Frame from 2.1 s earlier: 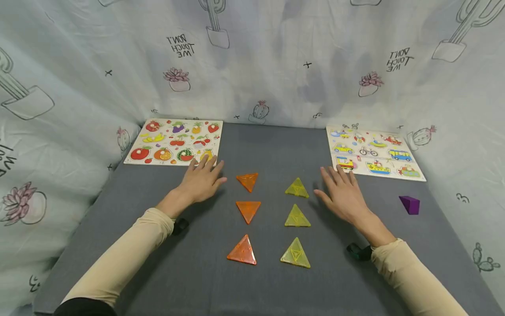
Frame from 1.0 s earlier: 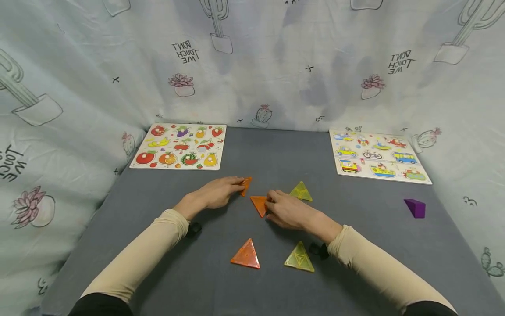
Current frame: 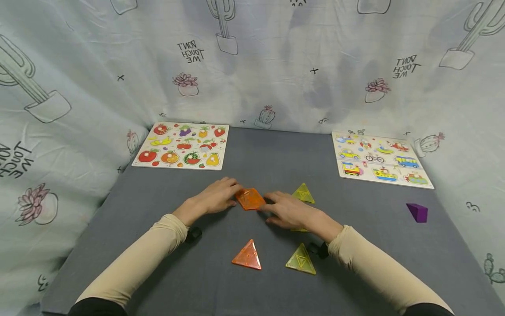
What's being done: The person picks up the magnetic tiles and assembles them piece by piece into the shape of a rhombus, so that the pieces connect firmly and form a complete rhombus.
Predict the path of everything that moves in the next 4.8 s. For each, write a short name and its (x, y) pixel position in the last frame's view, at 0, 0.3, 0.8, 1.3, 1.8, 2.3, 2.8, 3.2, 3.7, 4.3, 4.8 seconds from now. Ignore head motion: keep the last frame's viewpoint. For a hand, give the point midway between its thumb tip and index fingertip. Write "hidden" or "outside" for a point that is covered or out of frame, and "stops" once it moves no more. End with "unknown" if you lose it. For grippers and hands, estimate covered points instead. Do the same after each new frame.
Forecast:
orange triangular magnetic tile: (248, 256) (248, 256) (248, 256) (248, 256) (248, 256) (248, 256) (248, 256) (247, 256) (256, 233) (267, 201) (260, 196)
left hand: (238, 198) (237, 198) (237, 198) (242, 194) (249, 195) (242, 190) (240, 192) (239, 193) (239, 192) (240, 195) (247, 199)
right hand: (260, 217) (261, 218) (259, 208) (250, 206) (252, 207) (256, 219) (247, 247) (246, 261) (254, 234) (266, 195) (256, 194)

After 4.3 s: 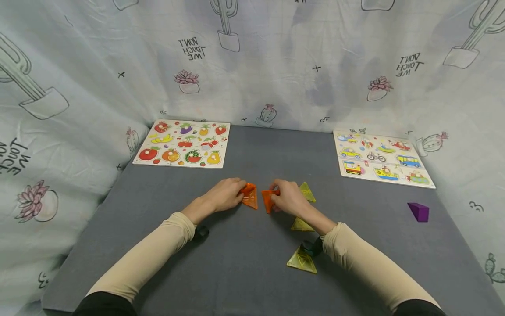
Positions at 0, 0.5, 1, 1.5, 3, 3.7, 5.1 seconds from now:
orange triangular magnetic tile: (268, 200) (262, 195) (258, 192) hidden (250, 191) stops
yellow triangular magnetic tile: (301, 225) (301, 225) (301, 225) (301, 225) (303, 200) (310, 203) (312, 208)
yellow triangular magnetic tile: (301, 261) (301, 261) (301, 261) (301, 261) (301, 261) (302, 257) (297, 205)
left hand: (241, 194) (248, 197) (254, 192) (257, 185) (291, 211) (299, 262) (287, 208)
right hand: (268, 194) (257, 193) (254, 190) (282, 187) (302, 193) (311, 194) (312, 206)

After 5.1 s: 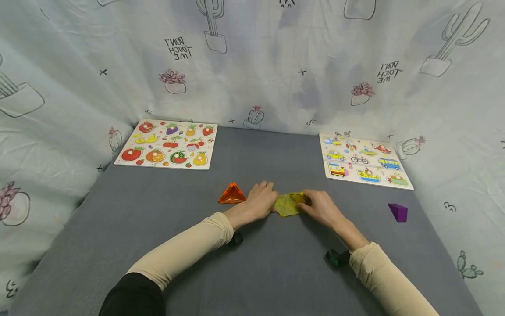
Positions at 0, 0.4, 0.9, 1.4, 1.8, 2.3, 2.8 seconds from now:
orange triangular magnetic tile: (227, 192) (227, 192) (232, 195) (238, 198) (242, 200) (240, 203) (257, 207)
orange triangular magnetic tile: (232, 199) (232, 199) (237, 199) (241, 199) (245, 207) (248, 206) (263, 208)
orange triangular magnetic tile: (237, 192) (237, 192) (239, 193) (241, 193) (247, 198) (247, 196) (261, 199)
yellow triangular magnetic tile: (297, 198) (296, 199) (294, 199) (293, 201) (289, 199) (287, 198) (275, 200)
yellow triangular magnetic tile: (294, 206) (292, 205) (295, 209) (296, 209) (291, 209) (288, 209) (276, 209)
yellow triangular magnetic tile: (283, 205) (287, 207) (288, 205) (286, 205) (285, 205) (281, 207) (271, 208)
left hand: (273, 208) (288, 198) (266, 183) (239, 188) (243, 192) (239, 204) (254, 207)
right hand: (298, 207) (294, 205) (290, 198) (289, 199) (290, 193) (287, 208) (276, 208)

